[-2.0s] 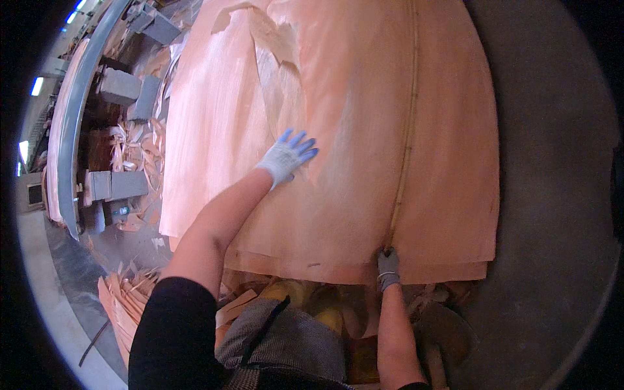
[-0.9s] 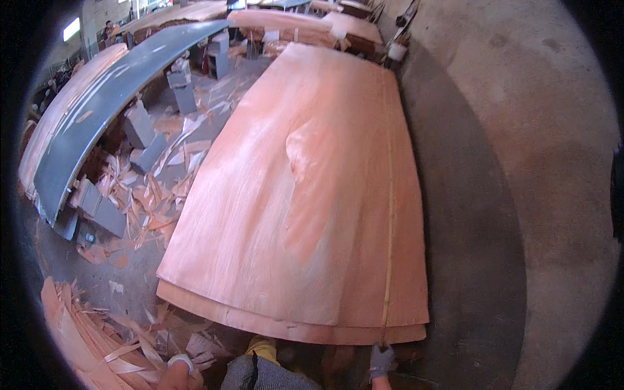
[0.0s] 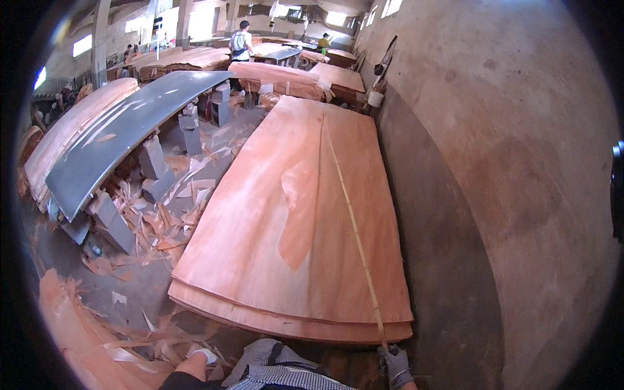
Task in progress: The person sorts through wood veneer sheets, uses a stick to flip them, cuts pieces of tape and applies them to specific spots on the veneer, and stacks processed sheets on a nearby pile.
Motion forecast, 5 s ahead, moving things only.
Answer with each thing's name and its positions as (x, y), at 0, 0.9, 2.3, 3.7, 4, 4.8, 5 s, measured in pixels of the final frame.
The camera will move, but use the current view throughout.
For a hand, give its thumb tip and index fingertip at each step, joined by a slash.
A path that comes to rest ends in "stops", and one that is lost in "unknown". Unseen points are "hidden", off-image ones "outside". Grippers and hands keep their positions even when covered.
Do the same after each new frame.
long bamboo stick: (355, 229) (339, 272) (239, 210) (78, 162) (68, 164) (36, 167) (30, 166)
small black cutter: hidden hidden hidden (81, 203) (70, 210) (34, 202) (29, 191)
left hand: (219, 357)/(216, 355) (237, 354)/(235, 353) (176, 344)/(177, 344) (57, 251)/(60, 254) (43, 247)/(45, 249) unknown
right hand: (381, 352)/(383, 356) (360, 368)/(367, 364) (285, 316)/(289, 321) (79, 192)/(81, 194) (71, 202)/(71, 202) (35, 196)/(36, 196) (28, 185)/(29, 185)

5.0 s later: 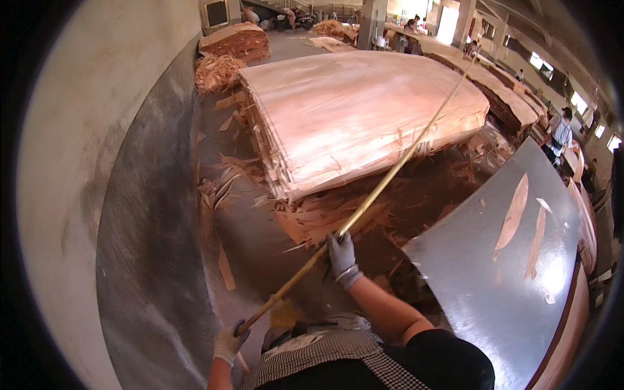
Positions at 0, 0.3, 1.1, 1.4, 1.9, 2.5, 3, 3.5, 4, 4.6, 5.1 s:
long bamboo stick: (375, 193) (310, 130) (304, 88) (322, 73) (255, 109) (296, 68) (329, 82) (381, 156) (532, 267) (565, 354) (560, 362)
large veneer sheet with holes: (361, 105) (361, 105) (334, 112) (342, 103) (329, 94) (301, 66) (316, 77) (373, 122) (479, 198) (538, 286) (542, 304)
small black cutter: (330, 259) (304, 215) (299, 170) (282, 121) (270, 106) (256, 91) (258, 154) (283, 257) outside hidden hidden
left hand: (248, 331)/(242, 323) (230, 225)/(228, 214) (248, 120)/(249, 121) (288, 111)/(291, 112) (268, 75)/(270, 78) (245, 81)/(249, 92) (250, 91)/(253, 93) (283, 130)/(287, 138) (372, 215)/(373, 222) (468, 305)/(465, 310) (460, 351)/(458, 352)
right hand: (328, 235)/(334, 233) (301, 198)/(301, 194) (300, 158)/(301, 161) (290, 112)/(289, 115) (255, 114)/(257, 113) (273, 81)/(271, 85) (279, 142)/(278, 147) (309, 245)/(307, 250) (446, 380)/(445, 382) unknown

